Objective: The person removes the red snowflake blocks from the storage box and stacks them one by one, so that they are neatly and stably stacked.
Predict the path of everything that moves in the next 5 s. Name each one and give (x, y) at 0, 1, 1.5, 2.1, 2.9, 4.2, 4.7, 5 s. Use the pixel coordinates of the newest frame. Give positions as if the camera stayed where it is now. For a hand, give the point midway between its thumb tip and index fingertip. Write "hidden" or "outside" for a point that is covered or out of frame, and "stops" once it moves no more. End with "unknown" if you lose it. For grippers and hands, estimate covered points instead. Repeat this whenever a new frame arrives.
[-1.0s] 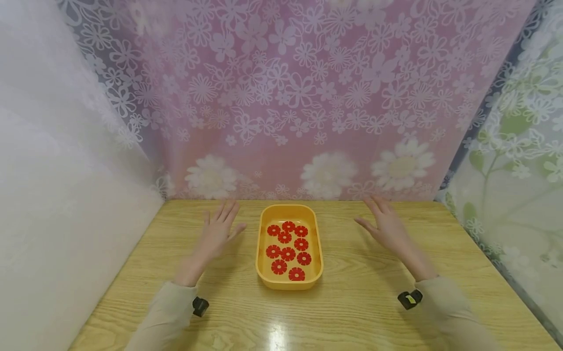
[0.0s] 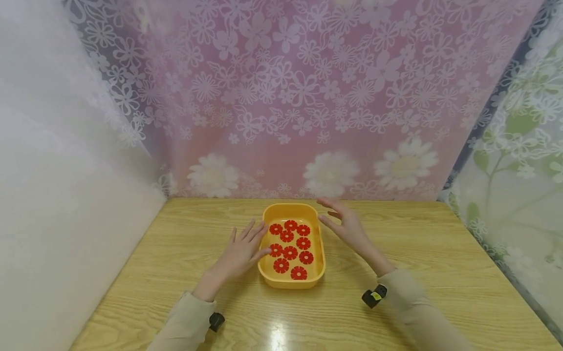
red snowflake block: (290, 253) (290, 253) (290, 253) (290, 254) (293, 244) (344, 232) (359, 233) (362, 235)
right hand: (323, 208) (292, 238) (293, 250) (294, 255) (297, 245) (349, 233) (365, 234) (368, 235)

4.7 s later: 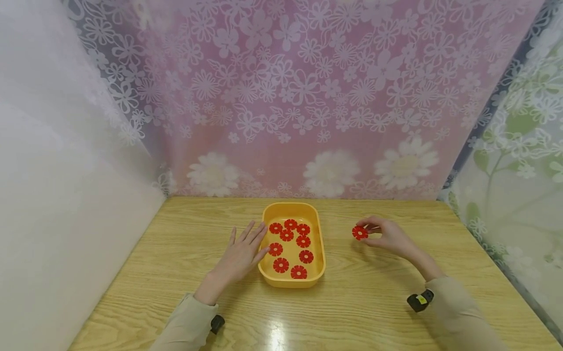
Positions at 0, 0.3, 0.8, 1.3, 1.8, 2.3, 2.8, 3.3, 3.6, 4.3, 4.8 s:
red snowflake block: (360, 232) (362, 234) (359, 241) (358, 246) stops
right hand: (365, 233) (368, 234) (363, 241) (362, 247) (361, 246) (363, 236) (356, 232) (328, 230) (308, 234) (284, 248) (281, 261)

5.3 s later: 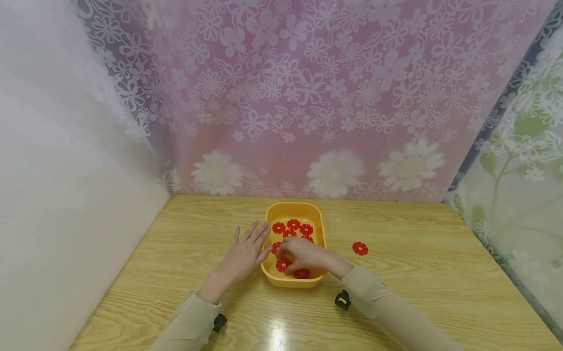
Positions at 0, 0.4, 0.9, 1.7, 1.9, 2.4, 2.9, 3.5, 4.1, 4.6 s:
red snowflake block: (283, 265) (284, 264) (286, 251) (304, 242) (310, 241) (328, 240) (351, 239) (365, 241) (363, 245) (362, 247)
right hand: (286, 266) (288, 265) (290, 253) (307, 243) (314, 242) (330, 241) (354, 241) (368, 242) (366, 245) (364, 248)

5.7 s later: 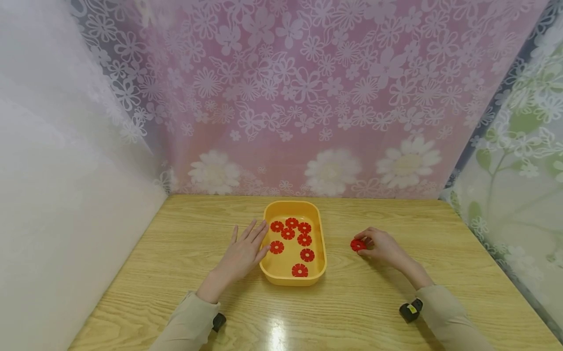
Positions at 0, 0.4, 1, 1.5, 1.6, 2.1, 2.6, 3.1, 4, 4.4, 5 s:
red snowflake block: (300, 270) (300, 270) (300, 270) (300, 270) (300, 270) (300, 270) (300, 270) (299, 270) (295, 260) (297, 244) (316, 238)
right hand: (361, 246) (361, 245) (362, 228) (339, 225) (332, 225) (305, 239) (300, 260) (304, 269) (301, 258) (303, 245) (322, 240)

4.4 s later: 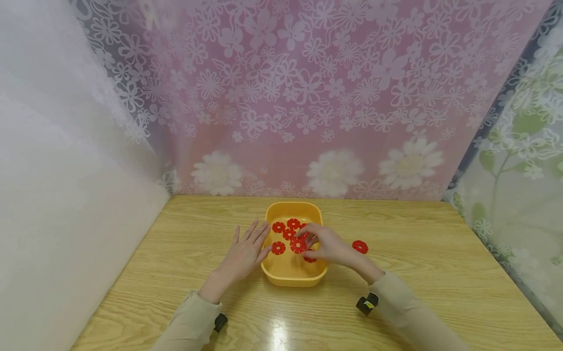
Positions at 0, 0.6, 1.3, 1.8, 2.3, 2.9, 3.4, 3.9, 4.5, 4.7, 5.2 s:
red snowflake block: (299, 245) (317, 239) (356, 238) (364, 239) (363, 244) stops
right hand: (305, 246) (323, 241) (360, 238) (370, 239) (369, 244) (367, 246) (366, 247) (366, 246) (367, 239) (365, 235) (347, 224)

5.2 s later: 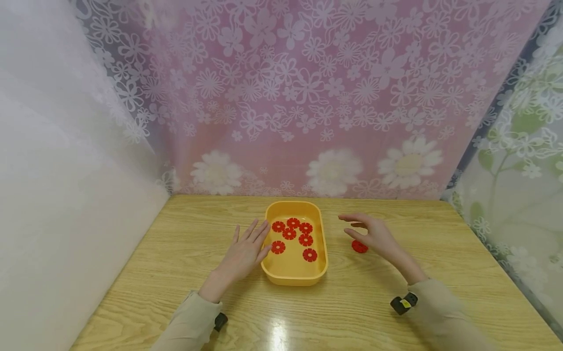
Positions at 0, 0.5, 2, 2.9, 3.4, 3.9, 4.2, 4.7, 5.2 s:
red snowflake block: (310, 255) (310, 255) (308, 255) (298, 248) (302, 241) (317, 237) (333, 236) (358, 239) (365, 241)
right hand: (347, 223) (309, 227) (314, 255) (304, 248) (307, 241) (322, 238) (337, 237) (361, 238) (370, 240)

